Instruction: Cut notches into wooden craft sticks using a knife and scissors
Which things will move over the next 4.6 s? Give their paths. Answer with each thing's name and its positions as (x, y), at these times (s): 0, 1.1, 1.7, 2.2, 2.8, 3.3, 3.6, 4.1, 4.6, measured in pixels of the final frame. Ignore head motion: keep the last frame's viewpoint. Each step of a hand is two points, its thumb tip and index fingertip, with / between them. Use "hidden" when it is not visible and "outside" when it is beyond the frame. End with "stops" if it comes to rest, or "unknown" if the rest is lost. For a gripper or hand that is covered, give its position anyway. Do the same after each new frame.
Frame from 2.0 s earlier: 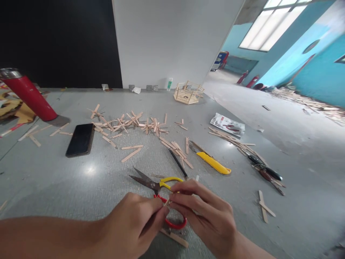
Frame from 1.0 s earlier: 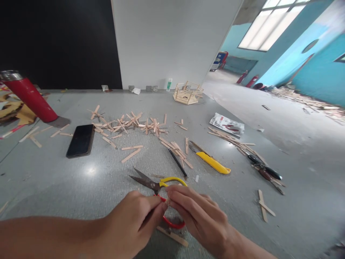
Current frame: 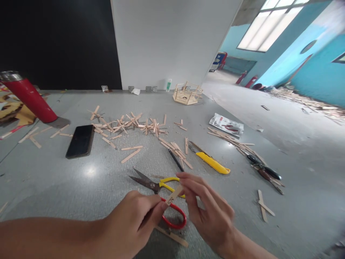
wooden craft stick with pen marks: (171, 199) (168, 201) (168, 197) (169, 201) (168, 196) (165, 200) (164, 199) (166, 202) (165, 207)
left hand: (167, 201)/(156, 227) (169, 193)/(152, 221) (169, 199)/(168, 224) (169, 211)/(177, 219) (170, 202)/(177, 199) (169, 190)/(171, 209) (171, 196)/(171, 206) (170, 199)/(167, 217) (171, 195)/(164, 215)
right hand: (188, 187)/(176, 182) (182, 196)/(169, 197) (178, 194)/(172, 194) (177, 195)/(172, 200) (178, 193)/(173, 192) (177, 199)/(165, 201) (176, 198)/(166, 198) (172, 210)/(164, 202) (172, 209)/(162, 206)

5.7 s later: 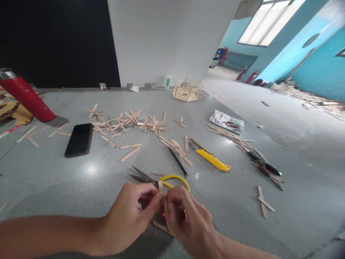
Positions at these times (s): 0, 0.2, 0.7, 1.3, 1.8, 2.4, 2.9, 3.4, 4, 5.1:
wooden craft stick with pen marks: (164, 201) (165, 203) (166, 200) (167, 190) (167, 192) hidden hidden hidden hidden (167, 182)
left hand: (166, 192)/(160, 213) (165, 190)/(161, 212) (164, 198)/(161, 215) (153, 182)/(156, 175) (156, 192)/(168, 186) (167, 209)/(179, 202) (169, 211)/(175, 207) (156, 205)/(169, 211) (162, 201)/(166, 206) (155, 189)/(168, 192)
right hand: (174, 201)/(169, 212) (175, 199)/(174, 215) (166, 205)/(172, 225) (165, 196)/(163, 212) (163, 198)/(167, 216) (163, 198)/(175, 218) (159, 203)/(167, 221) (161, 207)/(171, 221) (159, 201)/(163, 218) (175, 175)/(177, 201)

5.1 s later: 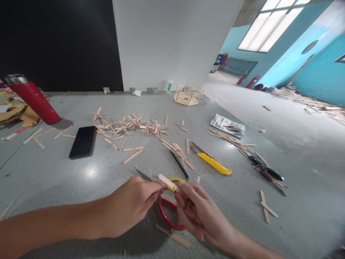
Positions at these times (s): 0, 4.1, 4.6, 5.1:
scissors with red and yellow handles: (163, 194) hidden hidden (187, 217)
wooden craft stick with pen marks: (169, 184) (172, 222) (174, 216) (183, 211)
left hand: (157, 191)/(171, 195) (174, 230)/(186, 201) (170, 215)/(190, 206) (184, 212)/(199, 200)

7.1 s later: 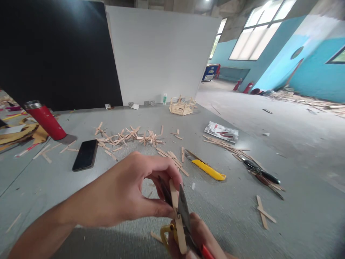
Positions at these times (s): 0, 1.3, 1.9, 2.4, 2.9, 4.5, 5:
scissors with red and yellow handles: (185, 230) hidden (195, 215) (197, 207) (194, 207) hidden (190, 209)
wooden craft stick with pen marks: (178, 217) (192, 197) (191, 196) (195, 191) (194, 190) (191, 192) (186, 192)
left hand: (182, 219)/(180, 198) (195, 217)/(178, 244) (190, 210)/(181, 240) (199, 210)/(178, 235) (197, 212)/(178, 234) (195, 216)/(181, 243) (188, 209)/(181, 238)

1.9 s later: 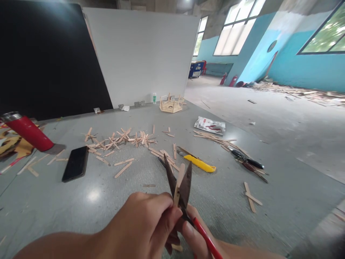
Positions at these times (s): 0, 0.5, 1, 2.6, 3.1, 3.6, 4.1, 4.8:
scissors with red and yellow handles: (183, 210) (184, 202) (184, 203) hidden (178, 205) (178, 203) (176, 206) (178, 202)
wooden craft stick with pen marks: (178, 192) (182, 188) (181, 187) (178, 189) (173, 190) (173, 187) (171, 190) (173, 185)
left hand: (177, 206)/(170, 237) (186, 205)/(167, 233) (184, 208)/(167, 231) (183, 212)/(170, 240) (175, 206)/(170, 235) (164, 188)/(141, 215) (162, 193)/(134, 213) (164, 182)/(141, 205)
right hand: (183, 225)/(171, 229) (186, 219)/(156, 216) (176, 227)/(160, 214) unknown

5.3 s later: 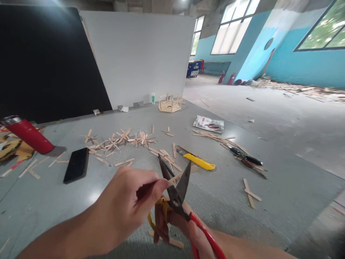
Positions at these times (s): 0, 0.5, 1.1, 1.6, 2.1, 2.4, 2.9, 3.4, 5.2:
scissors with red and yellow handles: (176, 202) (184, 199) hidden hidden (178, 201) (178, 204) (174, 208) (169, 212) hidden
wooden craft stick with pen marks: (175, 179) (181, 183) (181, 184) (175, 182) (176, 184) (175, 187) (166, 190) (160, 187) (150, 168)
left hand: (168, 180)/(150, 210) (181, 197)/(168, 227) (184, 201)/(172, 228) (178, 195)/(172, 218) (162, 170)/(149, 193) (161, 170)/(150, 192) (160, 172)/(151, 190) (158, 169)/(152, 184) (152, 150)/(152, 163)
right hand: (192, 223)/(159, 231) (163, 217)/(153, 200) unknown

